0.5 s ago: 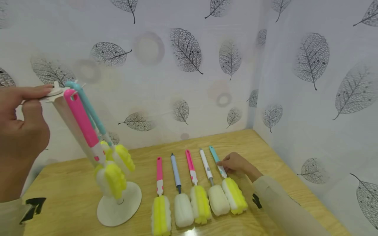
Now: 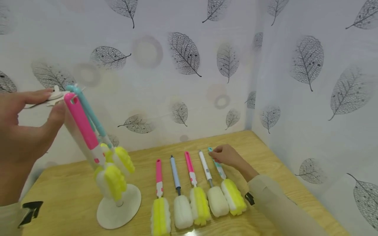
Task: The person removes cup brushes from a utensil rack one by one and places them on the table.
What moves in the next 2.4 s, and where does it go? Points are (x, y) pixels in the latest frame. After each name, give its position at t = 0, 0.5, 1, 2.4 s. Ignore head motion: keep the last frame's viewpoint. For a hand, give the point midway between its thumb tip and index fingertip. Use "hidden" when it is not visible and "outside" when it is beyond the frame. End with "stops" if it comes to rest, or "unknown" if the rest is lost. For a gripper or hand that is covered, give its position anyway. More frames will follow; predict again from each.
pink-handled yellow sponge brush: (96, 151) (96, 151) (96, 151) (87, 155)
white utensil rack: (89, 157) (88, 158) (87, 158) (81, 156)
right hand: (210, 155) (170, 148) (115, 145) (84, 149)

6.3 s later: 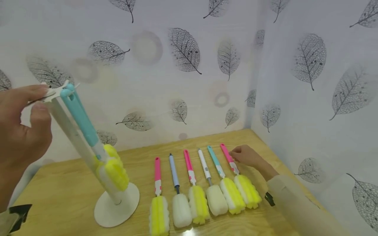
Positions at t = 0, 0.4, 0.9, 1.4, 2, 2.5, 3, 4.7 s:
teal-handled yellow sponge brush: (96, 146) (96, 146) (96, 146) (96, 146) (91, 156) (91, 154) (118, 141) (250, 168)
right hand: (231, 156) (209, 145) (156, 145) (104, 144) (94, 147) (90, 147) (119, 134) (243, 159)

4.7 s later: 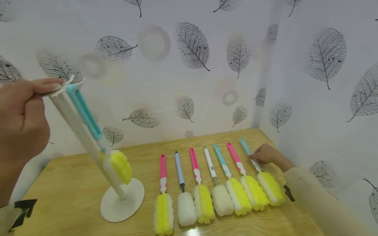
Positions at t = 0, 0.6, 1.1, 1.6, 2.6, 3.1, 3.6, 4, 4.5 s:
teal-handled yellow sponge brush: (99, 138) (99, 138) (99, 138) (99, 138) (96, 145) (125, 150) (140, 182) (142, 188) hidden
white utensil rack: hidden hidden (92, 154) (93, 156) (89, 159) (88, 159) (84, 159) (87, 158) hidden
right hand: (251, 160) (250, 163) (242, 149) (185, 142) (92, 143) (122, 139) (136, 169) (140, 177) unknown

